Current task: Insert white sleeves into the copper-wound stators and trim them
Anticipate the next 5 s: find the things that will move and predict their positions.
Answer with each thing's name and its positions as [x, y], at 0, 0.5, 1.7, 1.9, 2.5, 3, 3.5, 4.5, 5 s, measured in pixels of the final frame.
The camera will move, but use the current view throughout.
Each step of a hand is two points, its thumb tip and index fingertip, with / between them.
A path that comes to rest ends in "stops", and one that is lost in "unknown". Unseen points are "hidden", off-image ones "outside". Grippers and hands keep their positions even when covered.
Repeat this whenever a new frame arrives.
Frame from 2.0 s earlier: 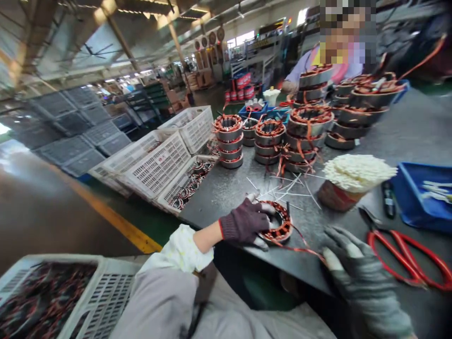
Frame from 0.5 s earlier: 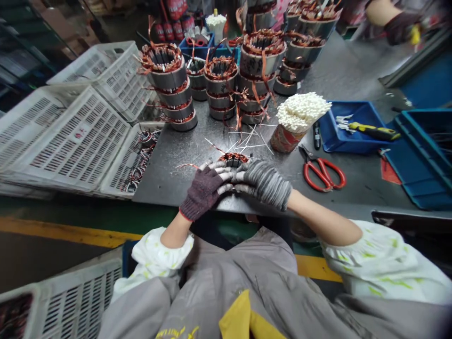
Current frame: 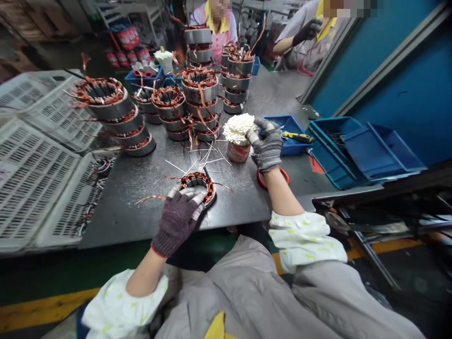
copper-wound stator: [197, 191] [199, 192] [199, 192] [200, 192] [199, 193] [200, 193] [199, 192] [214, 201] [213, 202]
thin white sleeve: hidden [252, 156] [212, 199] [215, 204] hidden hidden hidden [220, 201] [221, 190]
left hand: [202, 206]/[207, 198] [206, 206]/[207, 197] [210, 209]/[212, 196] [209, 208]/[212, 198] [210, 210]/[215, 196] [212, 211]/[215, 199] [212, 206]/[213, 197] [211, 223]/[212, 215] [216, 225]/[222, 218]
right hand: [253, 131]/[255, 125] [260, 155]/[259, 154] [212, 204]/[212, 204] [216, 204]/[215, 206] [213, 205]/[213, 206] [213, 205]/[210, 204] unknown

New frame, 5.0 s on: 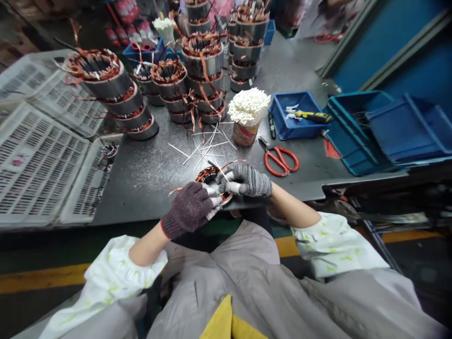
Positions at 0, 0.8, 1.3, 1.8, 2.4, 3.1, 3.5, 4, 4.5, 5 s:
copper-wound stator: [214, 186] [208, 181] [208, 177] [209, 179] [210, 177] [208, 178] [209, 176] [208, 177] stops
thin white sleeve: hidden hidden [237, 182] [224, 192] [228, 201] [213, 177] [220, 188] [228, 192] [236, 197] [238, 169]
left hand: [217, 208]/[223, 202] [214, 193]/[213, 185] [214, 191]/[215, 184] [214, 190]/[214, 185] [214, 191]/[215, 185] [216, 186]/[206, 171] [216, 190]/[219, 184] [218, 191]/[217, 185] [196, 197]/[202, 186] [205, 197]/[211, 191]
right hand: [227, 190]/[223, 192] [280, 109]/[275, 111] [251, 212]/[241, 208] [237, 219]/[225, 218] [243, 222]/[232, 224] [221, 204]/[223, 199] [221, 190]/[222, 192] [222, 181]/[225, 187] [217, 192]/[208, 184] [244, 154]/[235, 158]

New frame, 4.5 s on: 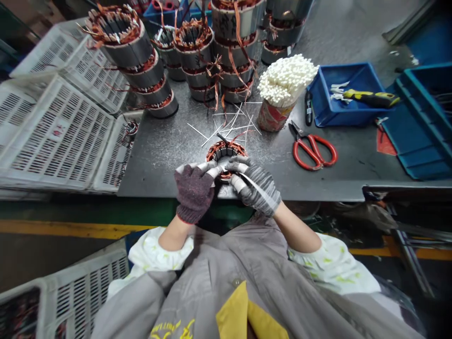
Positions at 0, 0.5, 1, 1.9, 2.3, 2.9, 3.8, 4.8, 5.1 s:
thin white sleeve: [257, 186] [264, 155] [269, 142] [263, 130] [264, 130] [265, 131] [263, 131] stops
thin white sleeve: hidden hidden hidden [245, 189] [250, 189] [238, 182] [241, 177] stops
left hand: [212, 181]/[220, 170] [223, 182]/[229, 177] [231, 181]/[235, 174] [230, 176]/[232, 167] [230, 176]/[233, 167] [230, 173]/[227, 154] [235, 170]/[231, 157] [232, 173]/[237, 166] [233, 178]/[239, 167]
right hand: [236, 179]/[227, 168] [275, 138]/[261, 142] unknown

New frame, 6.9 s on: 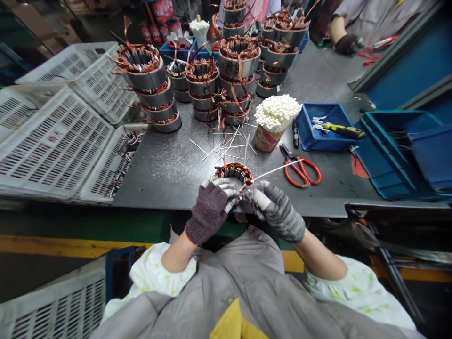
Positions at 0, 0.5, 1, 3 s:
red-handled scissors: [299, 169] [294, 168] [308, 159] [291, 171]
thin white sleeve: [277, 169] [280, 178] [277, 183] hidden
thin white sleeve: [245, 165] [249, 165] [253, 154] hidden
left hand: [234, 198]/[237, 193] [237, 196]/[235, 194] [230, 190]/[232, 185] [246, 204]/[243, 184]
right hand: [240, 197]/[240, 197] [293, 172]/[299, 167] [304, 169]/[301, 167] [290, 174]/[299, 173]

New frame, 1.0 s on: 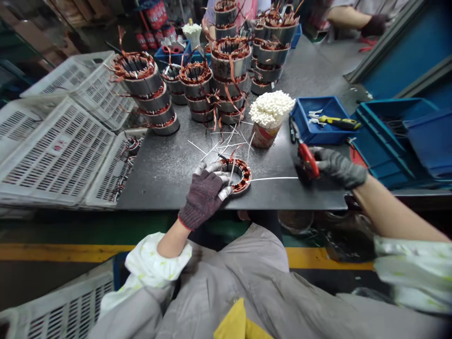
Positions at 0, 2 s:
red-handled scissors: [305, 153] [289, 166]
left hand: [229, 187]/[230, 182] [245, 201]/[241, 181]
right hand: [302, 163]/[299, 162] [288, 169]/[298, 167]

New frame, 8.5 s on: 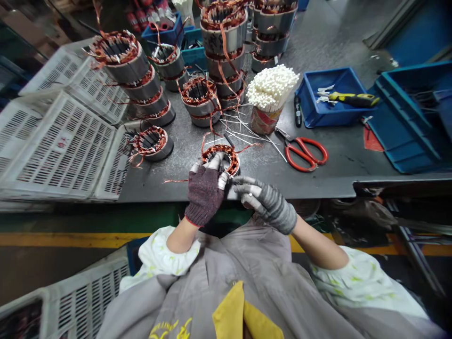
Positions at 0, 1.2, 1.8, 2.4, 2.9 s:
thin white sleeve: [230, 176] [232, 177] [232, 177] [234, 176] [243, 173]
left hand: [224, 174]/[222, 157] [229, 179]/[232, 170] [230, 181]/[233, 169] [230, 181]/[233, 170] [233, 178]/[234, 170]
right hand: [245, 198]/[232, 194] [233, 177]/[236, 177] [234, 178]/[237, 178] [233, 175]/[236, 177] [248, 168]/[248, 175]

